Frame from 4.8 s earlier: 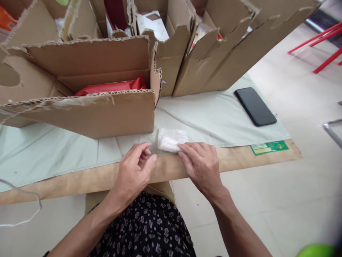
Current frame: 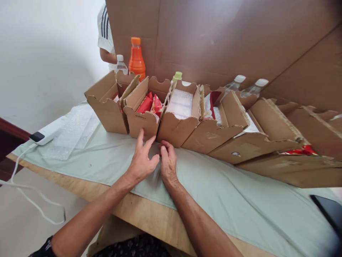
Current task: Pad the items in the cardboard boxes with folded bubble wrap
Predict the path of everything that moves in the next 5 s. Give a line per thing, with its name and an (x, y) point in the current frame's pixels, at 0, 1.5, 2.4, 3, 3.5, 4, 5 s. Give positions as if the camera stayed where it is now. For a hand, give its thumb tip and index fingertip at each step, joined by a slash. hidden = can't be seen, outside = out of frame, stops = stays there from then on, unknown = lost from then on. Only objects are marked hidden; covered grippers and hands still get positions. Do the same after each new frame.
cardboard box with divider, snacks and pink pouch: (109, 104) (108, 164) (210, 160) stops
long bubble wrap strip: (72, 132) (72, 132) (72, 132) (72, 132) (69, 127) (110, 154) (177, 198)
left hand: (156, 156)/(155, 139) (78, 179)/(59, 163) (165, 180)/(157, 154) (96, 164)/(91, 150) (60, 153)/(64, 149) (126, 189)/(130, 189) (90, 137)/(86, 131)
right hand: (163, 146)/(161, 142) (161, 174)/(154, 172) (216, 197)/(218, 190) (207, 196)/(212, 187) unknown

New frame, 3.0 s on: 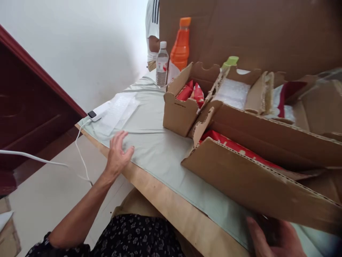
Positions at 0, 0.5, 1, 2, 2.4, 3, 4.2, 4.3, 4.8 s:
long bubble wrap strip: (116, 114) (114, 111) (147, 139) (209, 205) (226, 223) (238, 239) outside outside outside
left hand: (131, 146)/(129, 133) (107, 130)/(110, 129) (158, 173)/(161, 174) (129, 122)/(126, 117) (143, 141)/(142, 130) (170, 177)/(168, 161) outside outside outside

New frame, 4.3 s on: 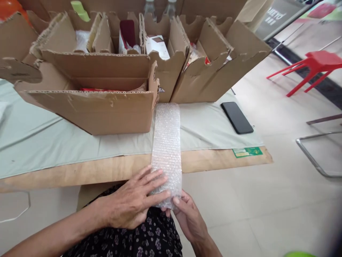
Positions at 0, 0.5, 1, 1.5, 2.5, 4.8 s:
cardboard box with divider, snacks and pink pouch: (94, 96) (94, 96) (94, 96) (94, 96) (94, 96) (109, 97)
long bubble wrap strip: (167, 155) (167, 141) (168, 136) (168, 138) (166, 140) hidden
left hand: (143, 201)/(169, 192) (156, 159)/(160, 145) (155, 168)/(161, 157) (155, 155)/(161, 149) (156, 160)/(163, 151) (70, 126)/(62, 114)
right hand: (173, 198)/(165, 196) (181, 181)/(179, 170) (172, 167)/(168, 162) (177, 166)/(179, 157) (175, 157)/(171, 151) unknown

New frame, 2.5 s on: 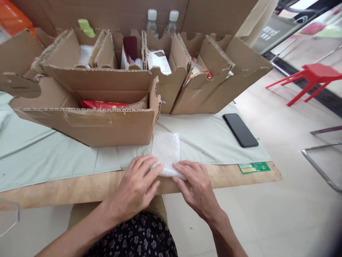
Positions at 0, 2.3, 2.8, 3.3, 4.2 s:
cardboard box with divider, snacks and pink pouch: (96, 107) (107, 110) (109, 109) (110, 103) (8, 152)
long bubble wrap strip: (166, 153) hidden (86, 122) (87, 114) outside
left hand: (156, 176)/(164, 167) (63, 141)/(55, 130) (65, 137)/(55, 125) (72, 139)/(45, 115) (5, 196)/outside

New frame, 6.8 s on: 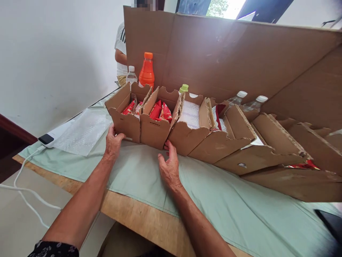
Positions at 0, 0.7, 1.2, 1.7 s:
cardboard box with red snack bags: (159, 118) (154, 117) (152, 112) (153, 113)
right hand: (160, 154)/(165, 139) (150, 149)/(163, 133) (151, 141)/(160, 127) (190, 159)/(195, 148)

